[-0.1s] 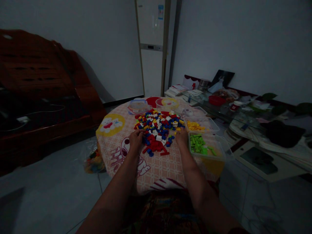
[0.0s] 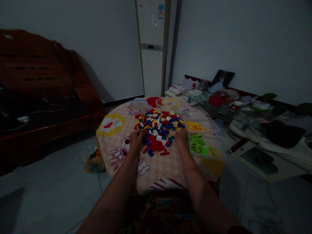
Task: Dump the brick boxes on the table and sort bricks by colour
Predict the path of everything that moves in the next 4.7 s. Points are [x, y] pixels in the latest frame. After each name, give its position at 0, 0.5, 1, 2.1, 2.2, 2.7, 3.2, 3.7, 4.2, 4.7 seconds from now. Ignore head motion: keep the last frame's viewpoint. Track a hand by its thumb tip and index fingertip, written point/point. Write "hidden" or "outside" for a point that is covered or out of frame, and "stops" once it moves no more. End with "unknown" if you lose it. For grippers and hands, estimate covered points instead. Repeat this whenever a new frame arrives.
right hand: [177, 132]/[179, 128] [176, 132]/[175, 127] [173, 133]/[171, 127] [177, 135]/[173, 132] [174, 135]/[171, 133] [177, 132]/[174, 130] [182, 128]/[180, 122] [176, 135]/[172, 133] [174, 136]/[172, 135] [177, 133]/[175, 130]

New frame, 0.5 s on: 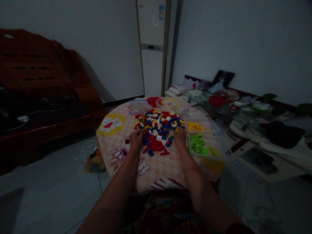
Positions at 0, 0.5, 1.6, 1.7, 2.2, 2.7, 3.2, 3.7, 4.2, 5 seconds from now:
right hand: [176, 132]/[175, 127] [173, 134]/[170, 127] [176, 135]/[173, 132] [174, 135]/[171, 133] [177, 133]/[174, 130] [181, 128]/[180, 122] [176, 135]/[172, 133] [174, 136]/[172, 135] [177, 133]/[175, 130] [179, 133]/[177, 127]

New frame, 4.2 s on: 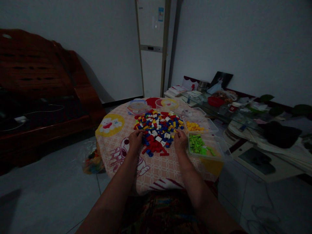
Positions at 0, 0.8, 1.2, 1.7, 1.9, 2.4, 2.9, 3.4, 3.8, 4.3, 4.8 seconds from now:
small green brick: hidden hidden hidden hidden hidden hidden hidden hidden hidden [173, 132] [198, 130]
right hand: [176, 134]/[174, 131] [178, 133]/[176, 128] [174, 138]/[171, 137] [174, 139]/[171, 136] [174, 138]/[172, 136] [184, 127]/[183, 122] [165, 140]/[161, 135] [173, 136]/[169, 134] [168, 138]/[165, 135] [174, 135]/[171, 131] [196, 132]/[195, 128]

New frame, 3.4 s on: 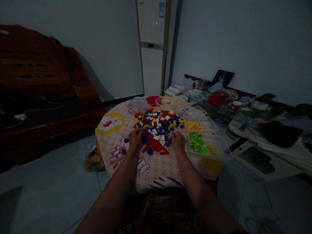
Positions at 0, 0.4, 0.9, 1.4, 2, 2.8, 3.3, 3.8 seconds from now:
small green brick: hidden hidden [174, 131] [198, 129] hidden hidden hidden hidden
right hand: [173, 135]/[169, 133] [168, 137]/[165, 134] [174, 134]/[171, 130] [197, 131]/[196, 127] [173, 132]/[169, 128] [168, 130]/[168, 129] [170, 130]/[169, 130] [178, 132]/[175, 132]

